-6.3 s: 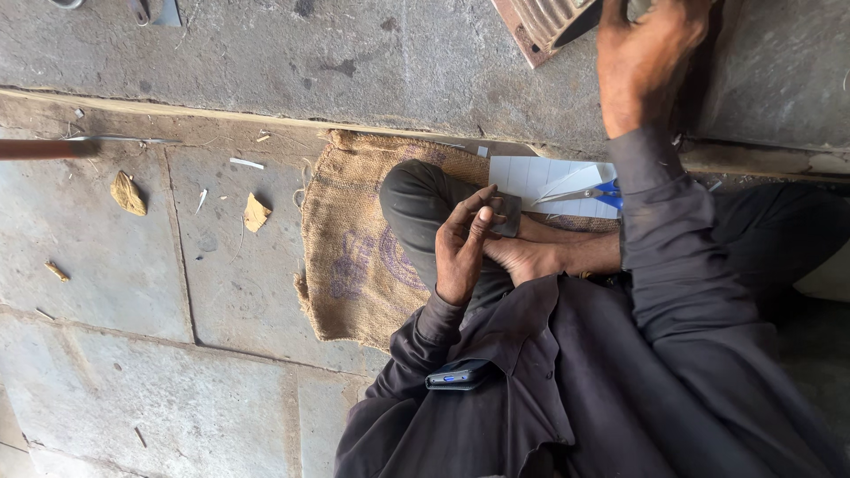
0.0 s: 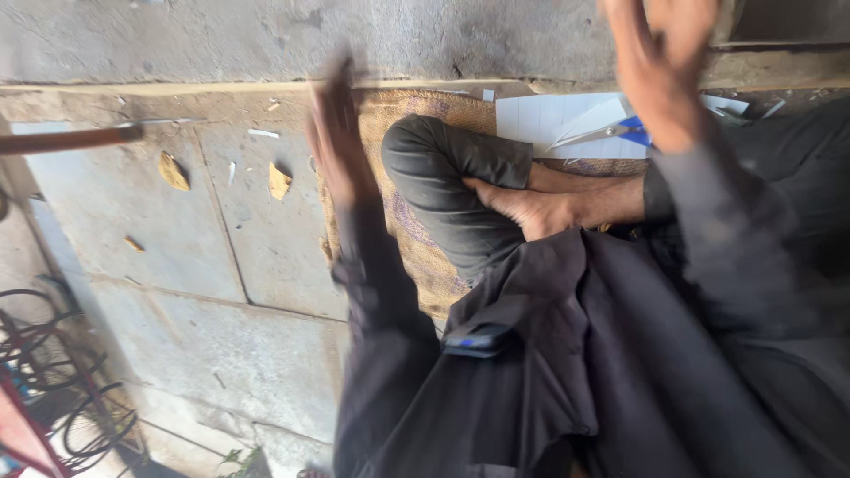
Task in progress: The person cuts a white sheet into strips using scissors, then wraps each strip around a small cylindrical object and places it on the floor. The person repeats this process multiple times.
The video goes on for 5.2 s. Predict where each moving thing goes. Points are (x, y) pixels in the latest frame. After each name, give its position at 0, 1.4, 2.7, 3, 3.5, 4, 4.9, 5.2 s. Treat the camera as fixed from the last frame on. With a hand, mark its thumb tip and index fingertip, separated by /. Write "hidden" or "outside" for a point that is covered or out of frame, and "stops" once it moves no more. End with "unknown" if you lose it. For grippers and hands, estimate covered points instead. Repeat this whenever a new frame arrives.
blue-handled scissors: (614, 130) (614, 130) (535, 154) (544, 147) (590, 205) (573, 205) (635, 180) (635, 170)
white insulation strip: (591, 119) (528, 136) (462, 133) (462, 135) (585, 96) (627, 78) (636, 21) (650, 28)
left hand: (323, 77)/(348, 57) (525, 167)/(527, 143) (468, 164)/(478, 159) (470, 171)/(479, 167) (571, 144)/(587, 141) (610, 122)/(614, 114) (611, 102)/(621, 93) (615, 110)/(625, 103)

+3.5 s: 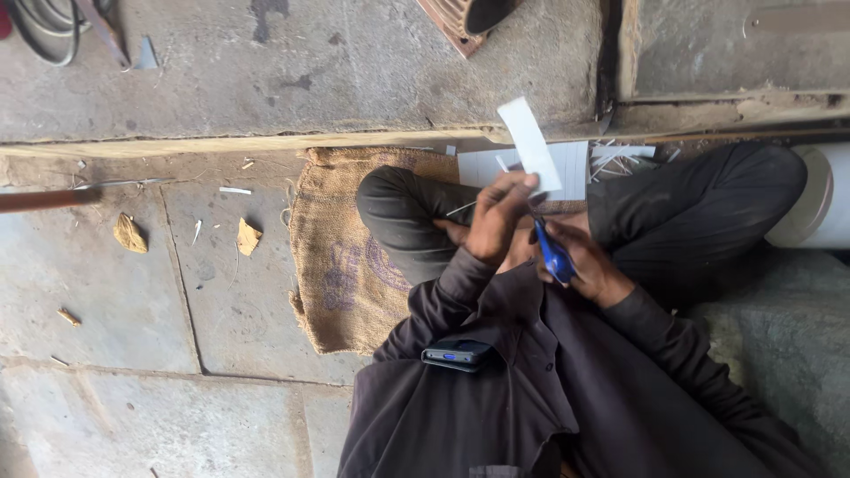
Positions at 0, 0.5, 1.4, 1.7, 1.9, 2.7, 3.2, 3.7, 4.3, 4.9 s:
blue-handled scissors: (545, 236) (532, 236) (579, 203) (578, 195) stops
white insulation strip: (530, 146) (560, 131) (562, 87) (573, 92) (577, 95) (581, 96) (583, 94) (583, 93) (586, 93) (572, 93)
left hand: (524, 185)/(536, 183) (552, 165)/(554, 160) (552, 145)/(558, 140) (556, 151)/(562, 147) (563, 151)/(567, 148) (565, 154)/(568, 149) (567, 154)/(569, 148) (566, 155)/(567, 149) (565, 146)/(567, 137) (568, 130)/(571, 134)
right hand: (552, 226)/(532, 238) (524, 253)/(532, 211) (572, 262)/(565, 193) (563, 247)/(558, 190) (565, 239)/(561, 185) (566, 236)/(563, 187) (563, 230)/(563, 188) (559, 229)/(564, 194) (561, 228)/(564, 195) (568, 244)/(559, 189)

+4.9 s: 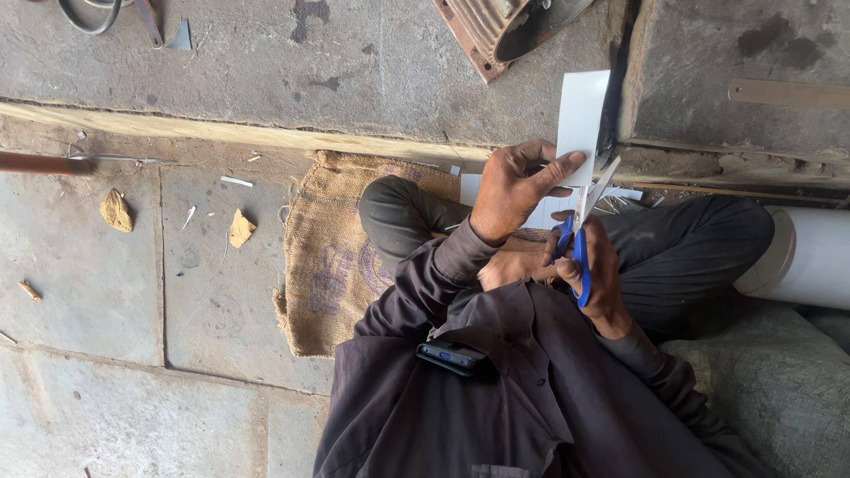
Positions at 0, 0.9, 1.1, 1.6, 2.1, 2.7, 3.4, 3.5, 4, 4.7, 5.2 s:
blue-handled scissors: (579, 220) (586, 211) (586, 213) (588, 214) (587, 218) (587, 223) (603, 211) (603, 211) (605, 213) (605, 212) (689, 164)
white insulation strip: (580, 129) (594, 148) (596, 149) (599, 148) (595, 151) (586, 152) (595, 186) (595, 186) (600, 189) (598, 186) (580, 199)
left hand: (574, 162)/(574, 166) (585, 180)/(580, 184) (585, 182)/(581, 183) (586, 183)/(584, 179) (586, 185)/(582, 181) (586, 144)/(587, 145) (594, 176)/(593, 176) (594, 177)/(592, 178) (597, 181)/(594, 181) (596, 179)/(593, 176) (590, 195)/(584, 194)
right hand: (564, 265)/(558, 216) (568, 255)/(565, 206) (569, 254)/(567, 209) (563, 251)/(569, 221) (558, 248)/(566, 225) (570, 265)/(567, 220) (583, 251)/(579, 212) (581, 252)/(577, 217) (574, 250)/(579, 218) (570, 243)/(584, 226) (625, 209)/(646, 171)

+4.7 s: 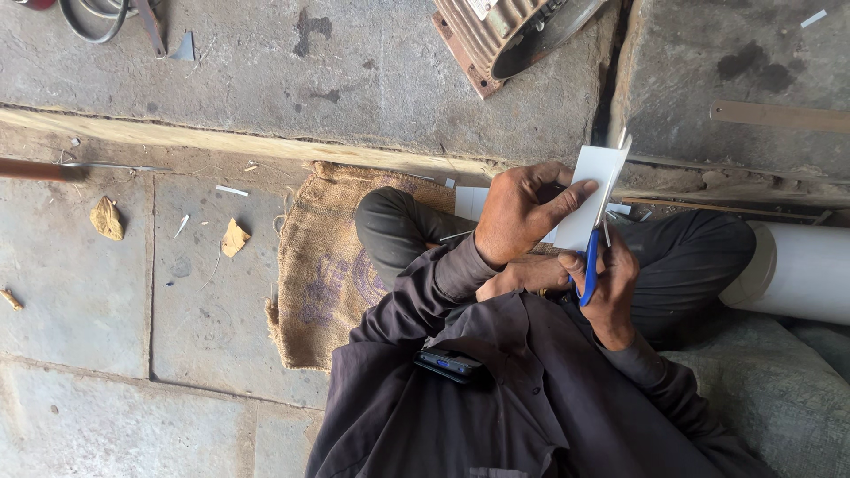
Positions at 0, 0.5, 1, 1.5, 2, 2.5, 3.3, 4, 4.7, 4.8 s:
blue-handled scissors: (596, 223) (688, 184) (732, 160) (612, 225) (610, 221) (713, 180) (751, 173) (570, 250) (583, 191) (583, 191)
white insulation strip: (590, 198) (573, 210) (580, 168) (554, 157) (562, 163) (594, 144) (496, 141) (485, 201) (498, 217) (518, 222)
left hand: (588, 190)/(585, 188) (582, 206)/(576, 205) (537, 175)/(556, 160) (569, 173)/(574, 162) (577, 178)/(582, 171) (607, 160)/(610, 153) (509, 153)/(515, 142) (484, 220)/(486, 214) (490, 234)/(492, 226) (505, 239)/(508, 229)
right hand: (563, 253)/(577, 237) (616, 220)/(635, 184) (636, 178)/(666, 145) (587, 258)/(576, 200) (573, 255)/(577, 222) (599, 236)/(602, 210) (648, 236)/(687, 206) (554, 289)/(550, 284) (530, 236)/(527, 206) (544, 222)/(541, 197)

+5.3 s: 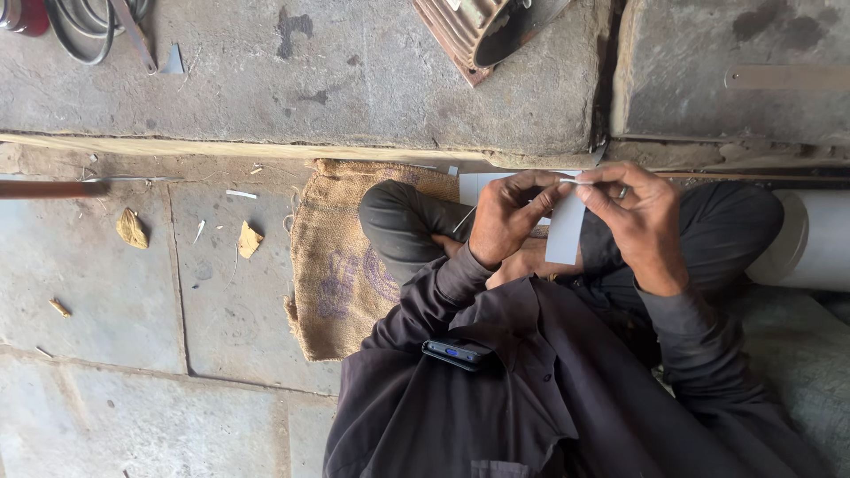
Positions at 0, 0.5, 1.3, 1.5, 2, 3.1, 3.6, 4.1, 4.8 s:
white insulation strip: (567, 220) (576, 225) (576, 237) (576, 240) (593, 196) (581, 233) (578, 233) (585, 236) (653, 55)
flat metal ruler: (789, 77) (789, 77) (789, 77) (789, 77) (789, 77) (789, 77) (789, 77) (789, 77) outside
left hand: (561, 191)/(565, 181) (570, 198)/(573, 185) (577, 204)/(579, 187) (574, 205)/(578, 190) (552, 192)/(560, 179) (581, 204)/(582, 188) (583, 203)/(582, 187) (590, 212)/(591, 192) (687, 88)/(711, 49)
right hand: (583, 191)/(584, 180) (587, 191)/(590, 180) (596, 198)/(601, 186) (597, 200)/(602, 187) (607, 217)/(606, 208) (595, 202)/(599, 189) (602, 201)/(609, 189) (613, 201)/(621, 190) (721, 96)/(736, 65)

